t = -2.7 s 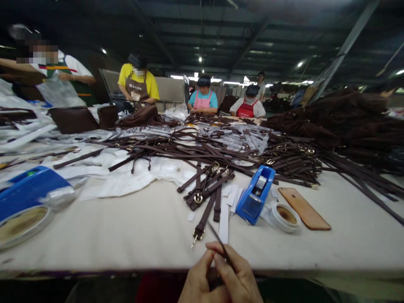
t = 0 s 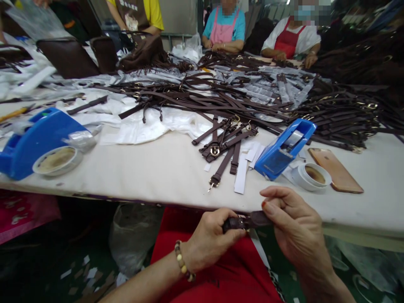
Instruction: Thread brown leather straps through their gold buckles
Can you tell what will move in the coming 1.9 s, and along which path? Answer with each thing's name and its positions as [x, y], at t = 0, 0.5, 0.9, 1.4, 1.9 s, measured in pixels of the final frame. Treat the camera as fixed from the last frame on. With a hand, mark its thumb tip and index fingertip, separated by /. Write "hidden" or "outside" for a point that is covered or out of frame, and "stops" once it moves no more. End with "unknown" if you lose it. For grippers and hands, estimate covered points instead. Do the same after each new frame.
brown leather strap with gold buckle: [246, 221] [231, 228] [231, 230] [228, 226] [225, 226]
left hand: [244, 232]/[241, 228] [238, 236]/[237, 231] [228, 237]/[224, 230] [229, 232]/[223, 224] [212, 230]/[203, 226]
right hand: [266, 203]/[263, 193] [239, 216]/[231, 205] [235, 234]/[226, 222] [235, 229]/[226, 222] [239, 232]/[237, 223]

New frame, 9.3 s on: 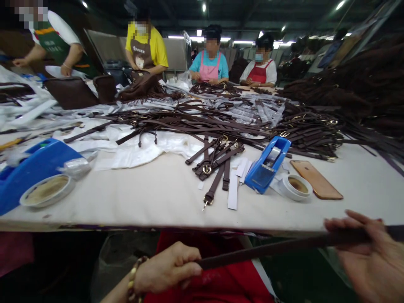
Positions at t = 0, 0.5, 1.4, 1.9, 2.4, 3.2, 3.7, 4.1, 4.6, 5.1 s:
long brown leather strap: [284, 247] [233, 259] hidden hidden [242, 222] [251, 222] [274, 225] [280, 225] [280, 233] [276, 234]
short brown strap with gold buckle and clasp: [215, 184] [215, 184] [216, 184] [233, 164] [223, 200] [240, 238] [252, 256] [256, 253] stops
left hand: [206, 271]/[193, 281] [218, 270]/[213, 272] [210, 196]/[213, 198] [238, 178]/[236, 171] [221, 203]/[229, 201] [250, 253]/[254, 245] [264, 257]/[257, 254] [265, 247]/[260, 253] [273, 253]/[269, 257] [269, 248]/[267, 254]

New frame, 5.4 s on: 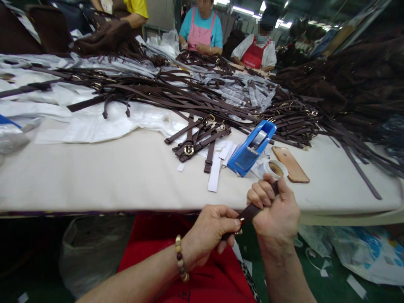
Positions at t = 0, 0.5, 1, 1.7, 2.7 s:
long brown leather strap: [251, 212] [250, 207] [253, 212] [248, 214] [269, 218]
left hand: [243, 225]/[243, 225] [237, 226]/[237, 227] [241, 227]/[240, 230] [239, 227]/[238, 230] [239, 235]/[240, 232]
right hand: [281, 176]/[271, 179] [261, 185]/[248, 186] [274, 181]/[274, 181] [267, 184]/[265, 184] [263, 217]/[240, 223]

